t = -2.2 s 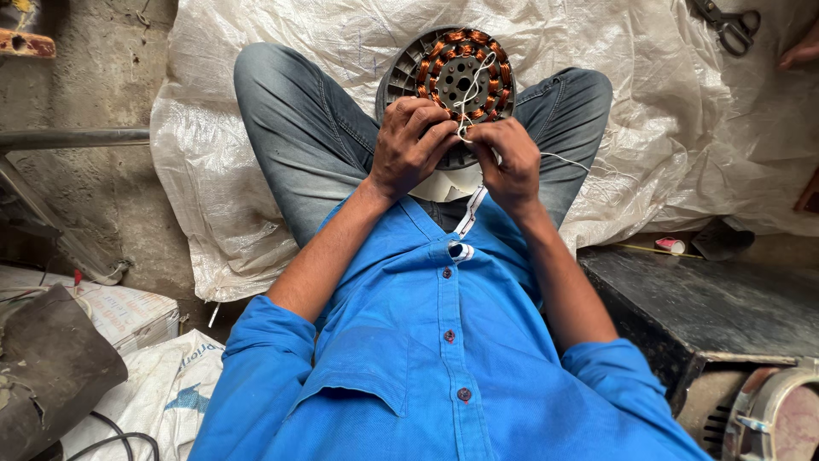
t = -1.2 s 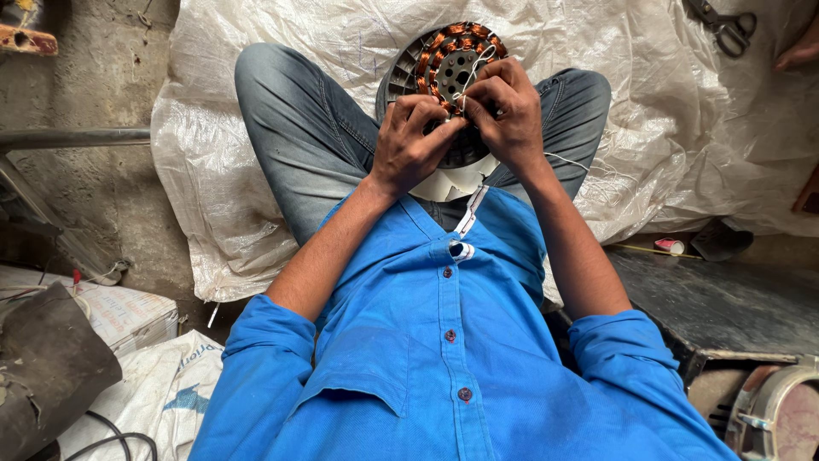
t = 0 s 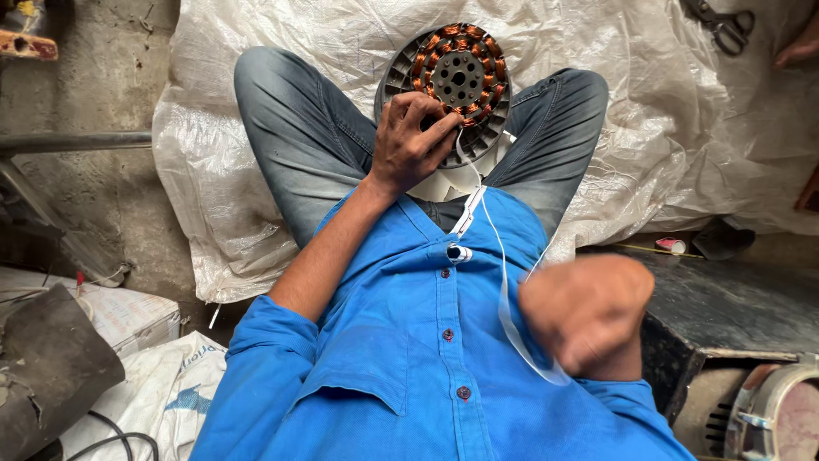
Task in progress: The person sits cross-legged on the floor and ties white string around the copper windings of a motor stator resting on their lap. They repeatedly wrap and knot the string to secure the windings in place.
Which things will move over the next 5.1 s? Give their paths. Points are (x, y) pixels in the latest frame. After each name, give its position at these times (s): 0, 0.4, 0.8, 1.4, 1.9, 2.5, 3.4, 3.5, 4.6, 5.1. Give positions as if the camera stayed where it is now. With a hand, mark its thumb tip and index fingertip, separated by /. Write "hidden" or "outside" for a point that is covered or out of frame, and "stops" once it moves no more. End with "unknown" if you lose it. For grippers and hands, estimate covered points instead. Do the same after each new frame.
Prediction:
white string: (502, 262) (485, 253) (491, 243) (476, 246) (474, 244) (500, 243) (444, 161) (453, 157) (504, 265) (548, 181)
left hand: (453, 135)/(457, 117) (453, 138)/(462, 120) (444, 133)/(457, 118) (453, 134)/(455, 117) (455, 136)/(456, 121) (457, 141)/(454, 127) (461, 132)/(455, 121) (462, 135)/(458, 121) (387, 169)/(386, 159) (491, 191)/(494, 162)
right hand: (577, 366)/(565, 350) (462, 151)/(477, 138) (474, 153)/(468, 152) (478, 161)/(466, 179) (466, 172)/(453, 183) (443, 66)/(449, 87) (433, 208)/(435, 204) (430, 215)/(433, 210) (629, 137)/(633, 132) (485, 189)/(487, 176)

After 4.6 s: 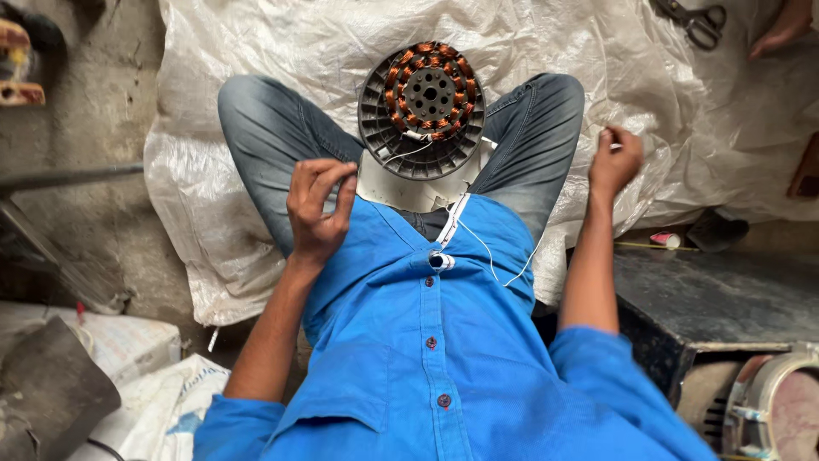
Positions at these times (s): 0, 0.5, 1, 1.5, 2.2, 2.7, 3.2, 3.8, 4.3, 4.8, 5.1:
white string: (491, 262) (510, 177) (483, 250) (480, 188) (495, 181) (481, 179) (441, 175) (449, 187) stops
left hand: (354, 177)/(351, 167) (455, 190)/(454, 162) (443, 221)/(437, 172) (416, 183)/(422, 179) (477, 212)/(471, 164) (415, 197)/(420, 191) (422, 181)/(427, 172) (426, 167)/(436, 175) (427, 174)/(434, 179) stops
right hand: (602, 127)/(607, 122) (451, 189)/(451, 175) (462, 198)/(461, 187) (534, 172)/(539, 168) (530, 191)/(529, 189) (526, 162)/(528, 153) (450, 175)/(453, 162) (456, 124)/(461, 122) (445, 114)/(451, 111) (437, 95)/(442, 93) (439, 91)/(444, 93)

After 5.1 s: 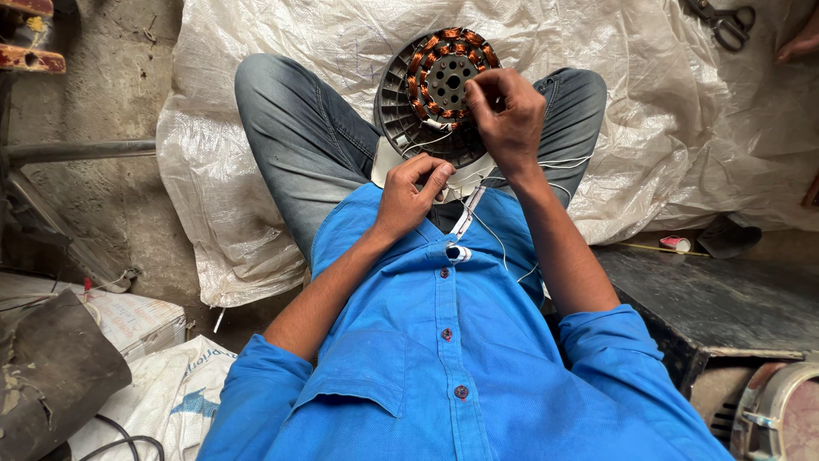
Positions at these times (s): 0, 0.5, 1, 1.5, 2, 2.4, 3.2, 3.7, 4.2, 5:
white string: (476, 181) (473, 184) (477, 181) (481, 214) (475, 196) (447, 179) (538, 137) (488, 139) (531, 133) (529, 165)
left hand: (449, 168)/(453, 172) (450, 170)/(453, 174) (450, 167)/(452, 168) (451, 148)/(459, 138) (473, 189)/(478, 183) (456, 217)/(463, 213) (401, 150)/(423, 158) (404, 157)/(424, 167) (407, 154)/(428, 161) (410, 155)/(429, 164)
right hand: (470, 83)/(475, 85) (468, 92)/(475, 93) (462, 102)/(463, 99) (461, 107)/(464, 94) (402, 290)/(395, 266) (512, 174)/(485, 189) (743, 159)/(716, 153) (509, 145)/(526, 127) (625, 145)/(623, 146) (452, 169)/(459, 163)

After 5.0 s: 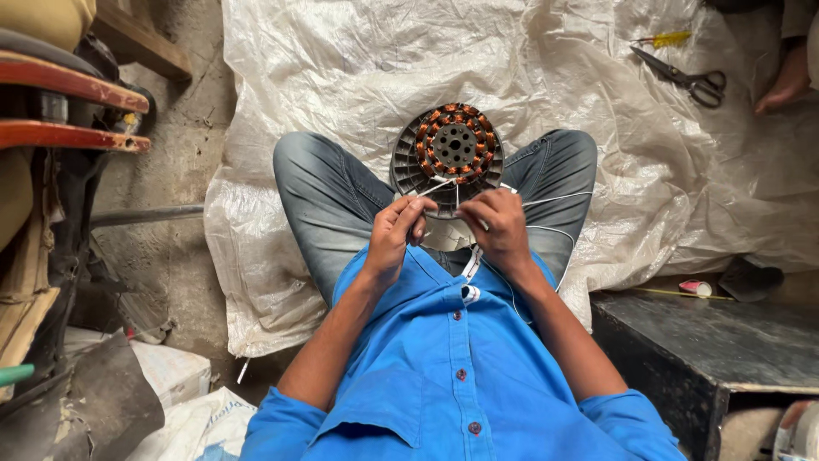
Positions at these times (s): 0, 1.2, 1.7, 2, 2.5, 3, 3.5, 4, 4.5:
white string: (525, 204) (538, 226) (524, 207) (522, 201) (468, 206) (554, 197) (542, 205) (511, 222) (480, 194)
left hand: (417, 201)/(435, 208) (435, 213)/(452, 221) (432, 208)/(450, 215) (445, 218)/(461, 226) (439, 222)/(456, 231) (440, 216)/(457, 225) (432, 213)/(452, 224) (433, 205)/(449, 212) (442, 206)/(465, 212)
right hand: (456, 211)/(462, 206) (461, 198)/(468, 189) (670, 296)/(670, 283) (719, 211)/(745, 210) (465, 200)/(470, 194) (667, 211)/(667, 215) (461, 200)/(471, 193) (616, 327)/(599, 315) (557, 193)/(565, 181)

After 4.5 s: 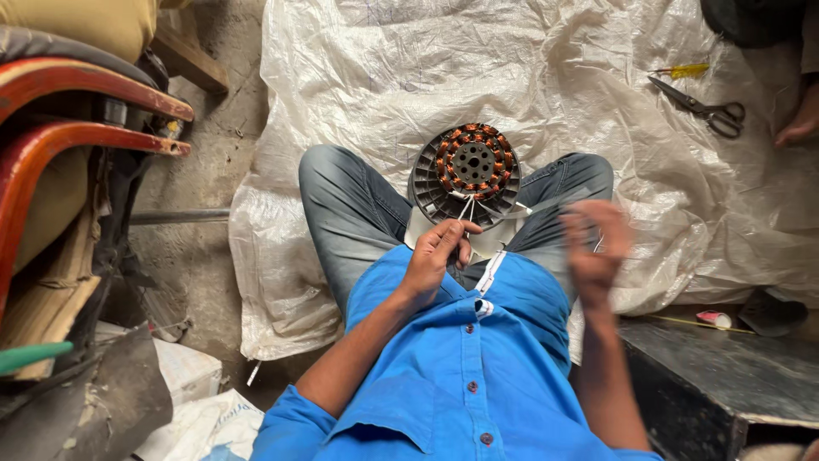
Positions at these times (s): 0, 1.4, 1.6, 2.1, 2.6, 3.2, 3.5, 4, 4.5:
white string: (493, 215) (472, 188) (474, 191) (471, 195) (464, 187) (455, 166) stops
left hand: (455, 225)/(478, 232) (470, 203)/(468, 193) (470, 203)/(470, 195) (460, 209)/(459, 196) (463, 207)/(460, 191) (465, 208)/(457, 194) (464, 207)/(455, 197) (453, 210)/(469, 197) (454, 209)/(467, 197)
right hand: (567, 218)/(575, 206) (480, 226)/(480, 218) (477, 227)/(480, 219) (481, 226)/(482, 219) (474, 226)/(474, 220) (470, 192)/(465, 188) (468, 178)/(467, 174) (464, 172)/(468, 167) (465, 172)/(468, 168)

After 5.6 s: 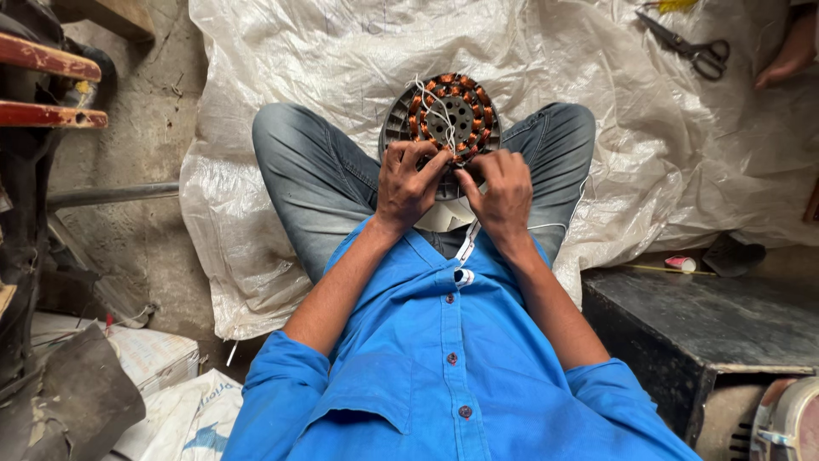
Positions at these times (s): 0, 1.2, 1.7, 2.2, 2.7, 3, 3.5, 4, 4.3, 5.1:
white string: (449, 132) (457, 181) (445, 182) (447, 186) (445, 187) (443, 187) (444, 186) (449, 185) (454, 184) (502, 293)
left hand: (442, 169)/(449, 151) (442, 167)/(445, 153) (441, 168)/(445, 150) (435, 164)/(443, 151) (434, 170)/(446, 159) (435, 170)/(444, 160) (442, 166)/(444, 147) (445, 164)/(445, 153) (448, 178)/(455, 163) (469, 228)/(465, 222)
right hand: (458, 175)/(474, 163) (458, 198)/(459, 190) (434, 240)/(434, 233) (450, 224)/(450, 225) (457, 211)/(453, 214) (454, 212)/(451, 216) (455, 210)/(452, 215) (463, 215)/(459, 221) (461, 224)/(460, 226) (595, 166)/(606, 156)

